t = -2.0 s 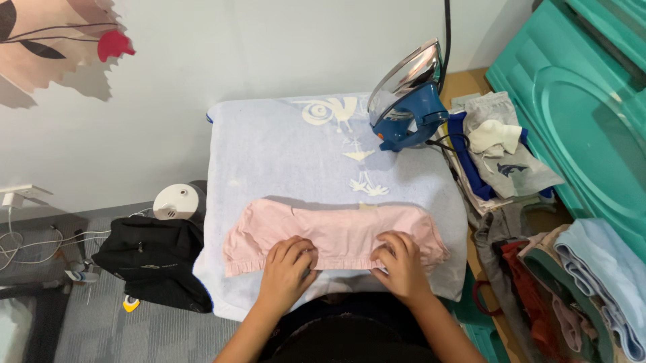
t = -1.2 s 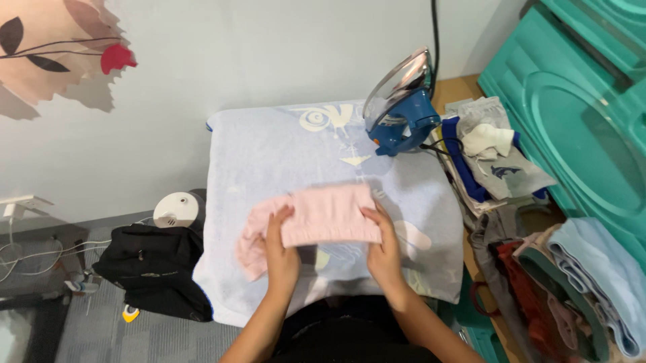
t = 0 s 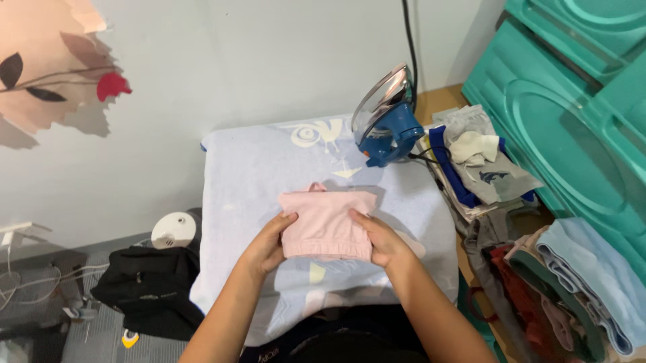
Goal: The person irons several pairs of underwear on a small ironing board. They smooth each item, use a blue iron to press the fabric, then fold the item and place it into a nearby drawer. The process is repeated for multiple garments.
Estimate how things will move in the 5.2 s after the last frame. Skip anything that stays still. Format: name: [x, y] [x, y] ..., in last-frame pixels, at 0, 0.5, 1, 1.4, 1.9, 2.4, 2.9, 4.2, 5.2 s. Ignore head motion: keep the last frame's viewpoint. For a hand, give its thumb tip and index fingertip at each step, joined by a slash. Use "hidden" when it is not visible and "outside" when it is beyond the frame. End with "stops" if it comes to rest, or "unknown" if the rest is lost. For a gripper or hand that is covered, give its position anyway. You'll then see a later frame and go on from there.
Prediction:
pink underwear: [327, 224] [382, 224] [597, 268] [597, 279] [604, 286] [609, 269] stops
gray briefs with orange waistband: hidden hidden outside outside outside outside [415, 238] [356, 178] [315, 205]
left hand: [292, 211]/[305, 204] [334, 218]/[372, 208] [572, 221]/[581, 204] [595, 311]/[637, 285] [573, 324]/[601, 289] [543, 247]/[562, 225] [385, 223]/[418, 178] [184, 193]/[195, 194] [133, 200]/[130, 206]
right hand: [354, 210]/[338, 213] [423, 218]/[403, 206] [616, 295]/[621, 282] [595, 312]/[641, 303] outside outside [415, 231]/[406, 213] [560, 83]/[508, 101] [451, 146]/[467, 151]

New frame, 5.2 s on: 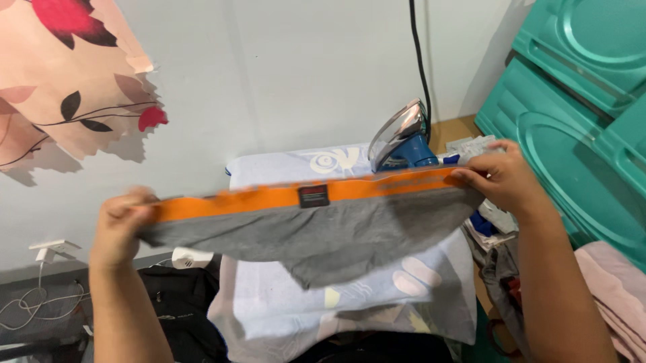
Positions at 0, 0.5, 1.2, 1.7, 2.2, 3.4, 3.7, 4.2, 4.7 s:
gray briefs with orange waistband: [323, 227] [295, 235] [319, 204] [326, 225] [325, 233] [327, 236] stops
left hand: [157, 216]/[152, 221] [82, 223]/[107, 235] [195, 256]/[192, 253] [202, 274]/[202, 267] [204, 292]/[204, 278] [308, 270]/[306, 265] [309, 292]/[311, 277] [260, 274]/[265, 272] [214, 285]/[211, 272]
right hand: [455, 175]/[470, 179] [482, 194]/[488, 188] [441, 224]/[440, 221] [443, 240]/[439, 232] [462, 252]/[453, 249] [384, 257]/[383, 250] [395, 266]/[396, 253] [421, 266]/[415, 259] [402, 233]/[398, 232]

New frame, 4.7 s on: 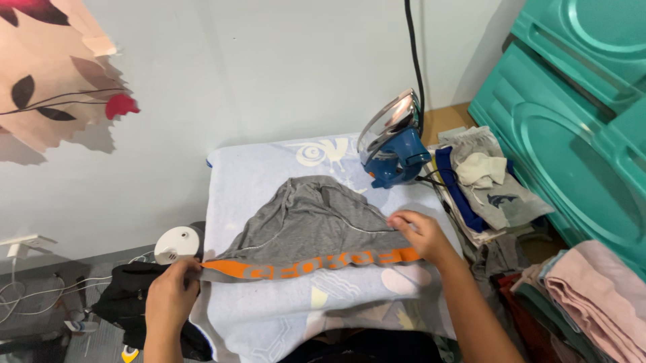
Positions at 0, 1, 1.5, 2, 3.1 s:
left hand: [202, 279]/[198, 266] [290, 197]/[283, 188] [295, 176]/[306, 165] [301, 178]/[298, 166] [216, 242]/[208, 249]
right hand: [395, 223]/[391, 223] [387, 225]/[391, 217] [323, 180]/[328, 167] [328, 176]/[322, 166] [387, 198]/[398, 194]

